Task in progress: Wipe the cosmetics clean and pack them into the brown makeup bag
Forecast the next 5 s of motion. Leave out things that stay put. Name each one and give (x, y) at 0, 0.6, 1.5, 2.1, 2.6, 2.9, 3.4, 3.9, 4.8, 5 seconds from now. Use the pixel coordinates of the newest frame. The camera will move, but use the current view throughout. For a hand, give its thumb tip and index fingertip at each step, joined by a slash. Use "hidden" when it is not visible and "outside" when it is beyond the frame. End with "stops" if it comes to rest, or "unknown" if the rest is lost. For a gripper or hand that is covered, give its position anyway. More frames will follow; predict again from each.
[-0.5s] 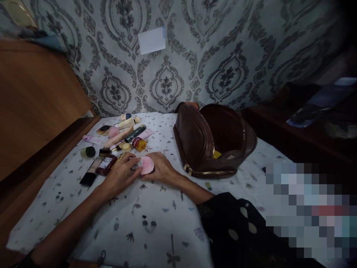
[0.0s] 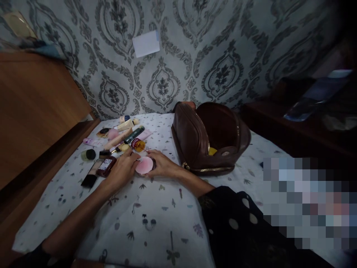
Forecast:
white wipe: hidden hidden hidden hidden hidden hidden (137, 166) (127, 165) stops
left hand: (137, 159)/(141, 160) (144, 156)/(148, 158) (148, 169)/(148, 175) (136, 169)/(141, 172) (141, 160)/(145, 163) (146, 163)/(149, 167) (136, 165)/(141, 165) (133, 162)/(131, 161) stops
right hand: (144, 179)/(143, 159) (144, 177)/(143, 160) (144, 177)/(144, 161) (144, 178)/(145, 162) (144, 178)/(144, 161) (144, 177)/(145, 161) (143, 178)/(141, 157) (141, 176)/(138, 160) (142, 171)/(138, 161) (143, 172)/(142, 168)

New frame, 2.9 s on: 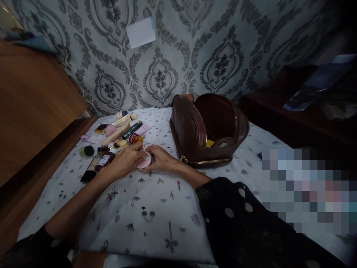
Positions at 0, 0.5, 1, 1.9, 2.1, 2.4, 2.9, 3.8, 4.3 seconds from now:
round clear jar with pink lid: (144, 160) (144, 159) (141, 159) (139, 160) (140, 161) (139, 161) (139, 161) (139, 163) (137, 164)
white wipe: hidden (136, 160) (125, 160) (123, 160) (123, 159) (124, 158) (121, 158) (126, 158) (124, 156)
left hand: (144, 157)/(147, 161) (135, 160)/(139, 160) (131, 157)/(130, 156) (130, 155)/(129, 154) (130, 156)/(129, 154) (129, 155)/(129, 153) (126, 155)/(128, 152) (127, 157)/(131, 152) (127, 154)/(131, 151)
right hand: (143, 171)/(143, 156) (142, 172)/(139, 152) (140, 170)/(137, 155) (141, 166)/(136, 155) (141, 166)/(140, 162) (141, 166)/(139, 160) (143, 166)/(139, 160) (139, 170)/(135, 160) (134, 177)/(132, 150)

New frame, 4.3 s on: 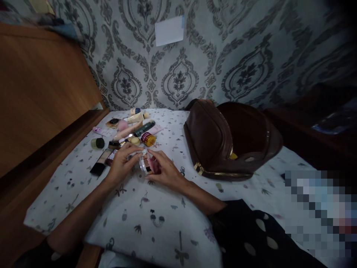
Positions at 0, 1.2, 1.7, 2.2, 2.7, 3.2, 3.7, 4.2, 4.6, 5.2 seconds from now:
round clear jar with pink lid: (150, 164) (153, 164) (155, 162) (155, 160) (157, 154) (160, 152) (160, 152) (161, 152) (158, 161) (161, 152)
white wipe: (138, 154) (145, 156) (145, 157) (147, 157) (148, 159) (149, 159) (150, 159) (152, 163) (149, 163) (147, 162)
left hand: (142, 153)/(146, 151) (146, 161)/(153, 158) (145, 163)/(152, 159) (145, 162)/(152, 158) (147, 164)/(153, 162) (149, 162)/(153, 160) (148, 164)/(156, 160) (150, 167)/(157, 164) (147, 161)/(151, 157) (150, 162)/(152, 159)
right hand: (145, 177)/(145, 149) (157, 163)/(144, 153) (161, 164)/(149, 147) (162, 165)/(149, 146) (164, 162)/(154, 143) (159, 158)/(161, 143) (161, 147)/(161, 147) (164, 145)/(156, 144) (156, 157)/(149, 147) (165, 146)/(159, 141)

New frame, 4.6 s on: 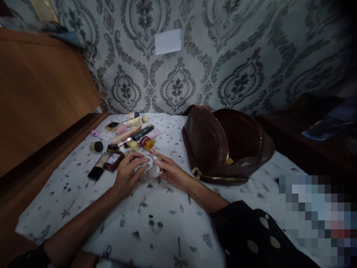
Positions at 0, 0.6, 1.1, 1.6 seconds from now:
round clear jar with pink lid: (156, 165) (159, 156) (151, 167) (156, 163)
white wipe: (148, 167) (146, 166) (138, 162) (138, 162)
left hand: (146, 165)/(150, 161) (149, 166)/(151, 163) (142, 159)/(143, 156) (143, 160)/(143, 157)
right hand: (154, 161)/(148, 151) (164, 150)/(158, 145) (153, 171)/(147, 152) (157, 159)/(152, 156)

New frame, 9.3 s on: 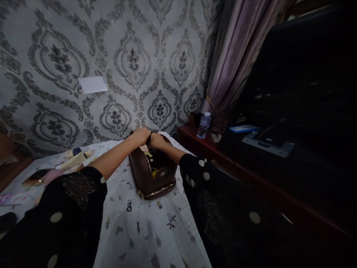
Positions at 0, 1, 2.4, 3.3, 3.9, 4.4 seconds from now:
white wipe: hidden (90, 209) hidden (80, 203) (78, 211) (76, 213)
square gold compact with black center: (37, 177) (37, 177) (37, 175) (95, 210) (102, 203) (101, 209)
left hand: (150, 137)/(150, 135) (94, 208)/(97, 198) (95, 215)/(103, 204) (78, 204)/(83, 195) (78, 212)/(85, 204) (77, 212)/(84, 205)
right hand: (150, 146)/(150, 142) (93, 200)/(97, 198) (24, 187)/(25, 164) (89, 229)/(89, 201) (96, 219)/(94, 194) (99, 225)/(92, 197)

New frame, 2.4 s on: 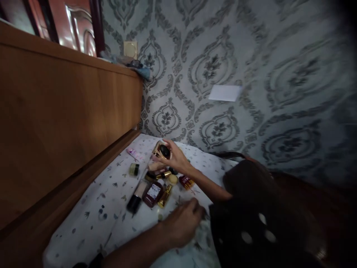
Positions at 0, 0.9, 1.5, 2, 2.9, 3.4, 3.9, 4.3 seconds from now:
white wipe: hidden (187, 199) (193, 209) (190, 210) (186, 209) (189, 204) (189, 212) (190, 209)
square gold compact with black center: (162, 152) (205, 221) (207, 218) (205, 223) (201, 223) (201, 234) (214, 219) (214, 224)
left hand: (196, 223)/(207, 219) (187, 200)/(190, 194) (195, 212)/(197, 207) (193, 211)/(195, 206) (188, 211)/(189, 205) (188, 207)/(189, 200) (191, 214)/(191, 208) (193, 210)/(192, 204)
right hand: (158, 157)/(161, 140) (200, 238)/(202, 208) (201, 229)/(205, 203) (203, 239)/(203, 206) (202, 248)/(205, 207) (210, 261)/(206, 214) (215, 237)/(217, 208) (218, 231)/(224, 206)

